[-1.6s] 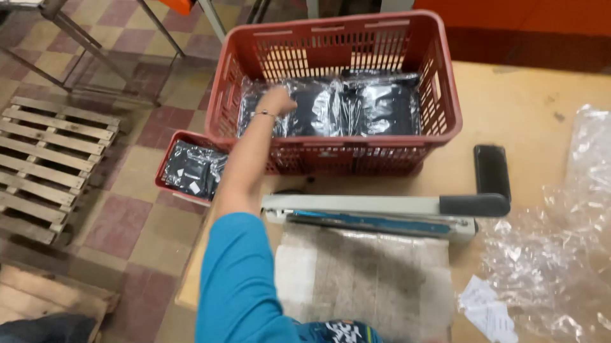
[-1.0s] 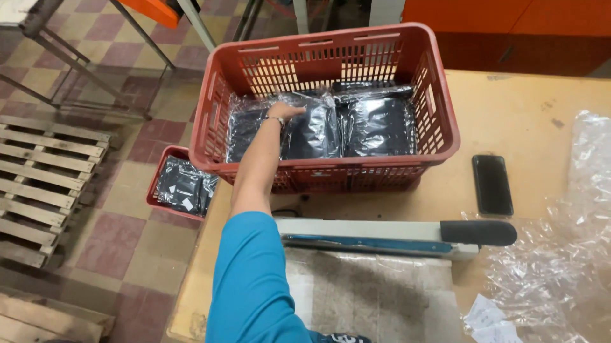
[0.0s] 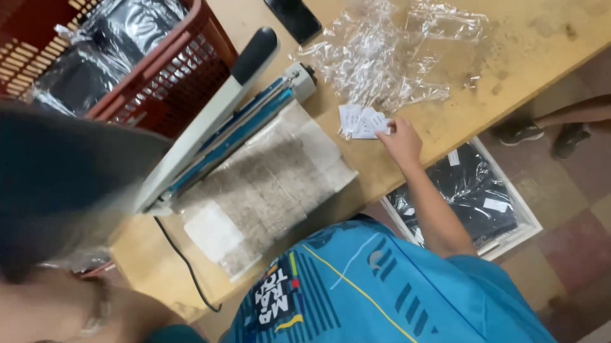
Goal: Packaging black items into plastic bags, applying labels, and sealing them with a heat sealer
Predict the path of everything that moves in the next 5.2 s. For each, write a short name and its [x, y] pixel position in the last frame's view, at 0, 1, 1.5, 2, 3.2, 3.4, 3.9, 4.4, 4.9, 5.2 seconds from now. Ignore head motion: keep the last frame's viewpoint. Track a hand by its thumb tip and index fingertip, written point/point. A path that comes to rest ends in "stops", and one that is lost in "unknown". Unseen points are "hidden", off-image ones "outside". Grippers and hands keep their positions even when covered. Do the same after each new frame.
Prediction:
black item in clear plastic bag: [67, 181] [283, 215] [284, 219] [283, 217] [278, 225] [281, 228] [285, 225] [285, 223] [279, 294] [280, 223]
small white paper label: [379, 125] [374, 127] [241, 151] [236, 151] [262, 205] [267, 221] [269, 227] [272, 226] [267, 225] [265, 225]
left hand: [76, 250]/[0, 268] [207, 194]/[199, 188] [231, 182]/[230, 182] [225, 181]/[226, 179] [234, 202]/[231, 203] [235, 203]/[233, 203] [241, 196]/[231, 195] [213, 212]/[206, 211] outside [201, 197]/[188, 194]
right hand: [375, 136]/[388, 129] [371, 138]/[371, 135] [258, 150]/[252, 145] [251, 154]/[248, 150] [245, 199]/[248, 192] [253, 213]/[244, 205] [257, 209]/[266, 191] [277, 168]/[276, 161] [327, 228]/[320, 224] [265, 158]/[257, 140]

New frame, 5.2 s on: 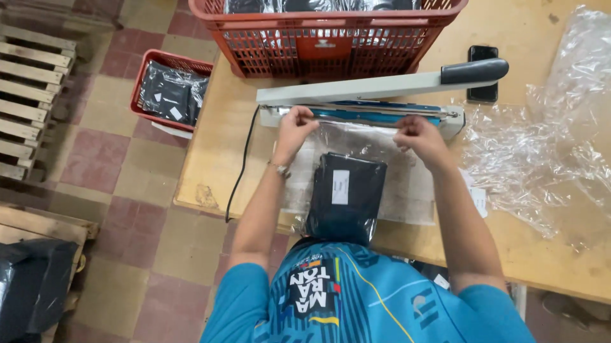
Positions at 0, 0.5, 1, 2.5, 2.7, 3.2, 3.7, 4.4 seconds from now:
black item in clear plastic bag: [347, 197] [349, 194] [353, 165] [354, 153] stops
small white paper label: [340, 187] [343, 181] [347, 149] [348, 139] stops
grey heat sealer arm with black handle: [382, 87] [382, 87] [382, 87] [367, 101] [366, 104] [367, 106] stops
left hand: [319, 125]/[312, 116] [315, 143]/[311, 144] [315, 118]/[309, 118] [311, 119]/[305, 119] [319, 139]/[308, 142] [319, 147]/[312, 149] [315, 139]/[312, 144] [352, 131]/[334, 136]
right hand: [392, 141]/[397, 124] [390, 134]/[393, 131] [396, 108]/[399, 111] [358, 91]/[373, 93] [355, 96]/[371, 94] stops

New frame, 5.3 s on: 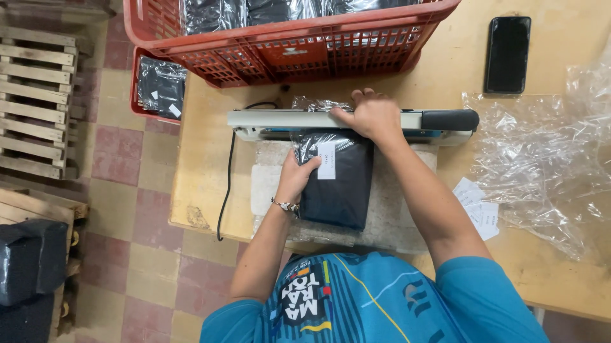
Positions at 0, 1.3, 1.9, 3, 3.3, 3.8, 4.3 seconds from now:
black item in clear plastic bag: [335, 180] [335, 179] [332, 179] [333, 176] [333, 181] [343, 173] [357, 216]
small white paper label: [327, 160] [326, 161] [325, 159] [326, 157] [324, 160] [332, 155] [346, 202]
left hand: [324, 156]/[314, 152] [324, 155]/[312, 153] [323, 156]/[311, 150] [322, 154]/[309, 147] [317, 155]/[309, 149] [332, 171]/[326, 159] [338, 227]/[336, 216]
right hand: [333, 112]/[357, 103] [333, 112]/[355, 100] [332, 112]/[354, 98] [331, 112]/[351, 99] [329, 109]/[352, 89] [441, 88]/[402, 103] [360, 183]/[375, 166]

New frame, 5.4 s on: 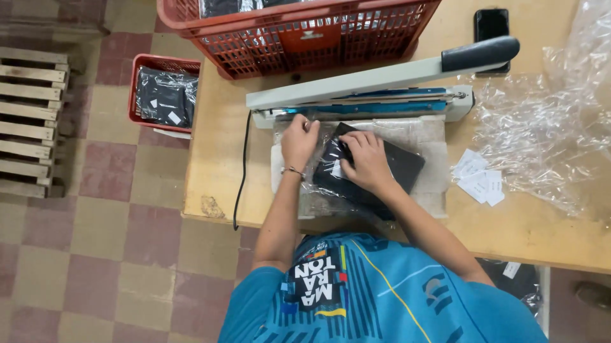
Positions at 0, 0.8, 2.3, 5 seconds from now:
left hand: [319, 123]/[310, 128] [311, 119]/[305, 125] [313, 175]/[307, 179] outside
right hand: [341, 161]/[341, 136] [324, 156]/[324, 133] [560, 151]/[594, 152] [444, 197]/[435, 194]

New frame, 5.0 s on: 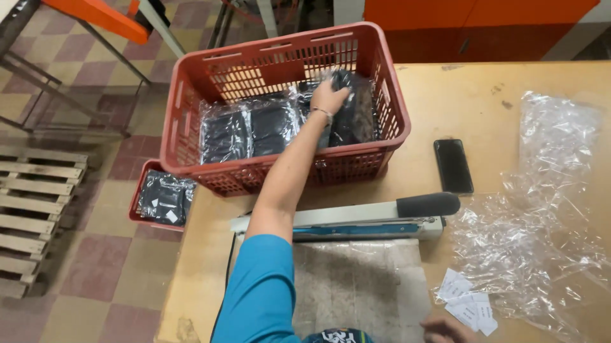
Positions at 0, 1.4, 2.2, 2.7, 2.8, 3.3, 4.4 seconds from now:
black item in clear plastic bag: [332, 107] outside [346, 321] [303, 334] [322, 338] [341, 322] outside
small white paper label: hidden hidden [483, 299] [497, 318] [496, 321] [451, 312] [342, 288]
left hand: [347, 92]/[341, 90] outside/[289, 329] [322, 280]/[320, 268] [319, 340]/[307, 316] [339, 316]/[330, 287] [333, 284]/[316, 261] [341, 278]/[340, 281]
right hand: [429, 327]/[420, 322] [396, 321]/[396, 314] [482, 308]/[500, 312] [500, 323]/[507, 322] [498, 326]/[504, 324] [458, 311]/[465, 307] [347, 271]/[346, 271]

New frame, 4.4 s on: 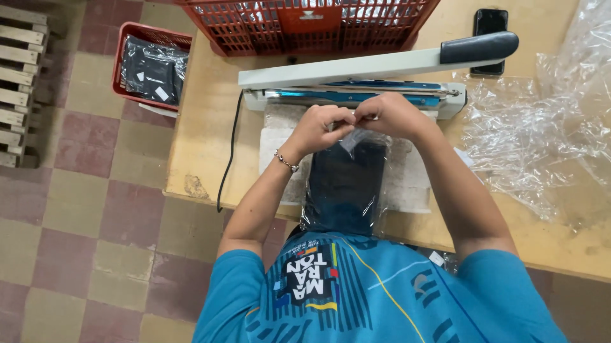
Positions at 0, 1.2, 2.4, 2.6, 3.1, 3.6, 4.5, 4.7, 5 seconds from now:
black item in clear plastic bag: [346, 185] [341, 196] [340, 167] [338, 158] [342, 143] stops
small white paper label: [351, 140] [357, 182] [356, 149] [354, 140] [358, 122] stops
grey heat sealer arm with black handle: [378, 64] [378, 64] [378, 64] [378, 64] [378, 64] [378, 64] [378, 64] [369, 61] [357, 78]
left hand: [354, 125]/[353, 127] [306, 140]/[305, 135] [305, 111]/[301, 113] [303, 100]/[300, 101] [309, 92]/[298, 94] [314, 97]/[312, 87] [306, 96]/[301, 101] stops
right hand: [359, 124]/[358, 123] [394, 145]/[396, 143] [392, 85]/[393, 84] [393, 82]/[397, 79] [394, 62]/[404, 56] [388, 63]/[392, 55] [384, 99]/[386, 100] [364, 43]/[379, 45] [358, 52]/[380, 62]

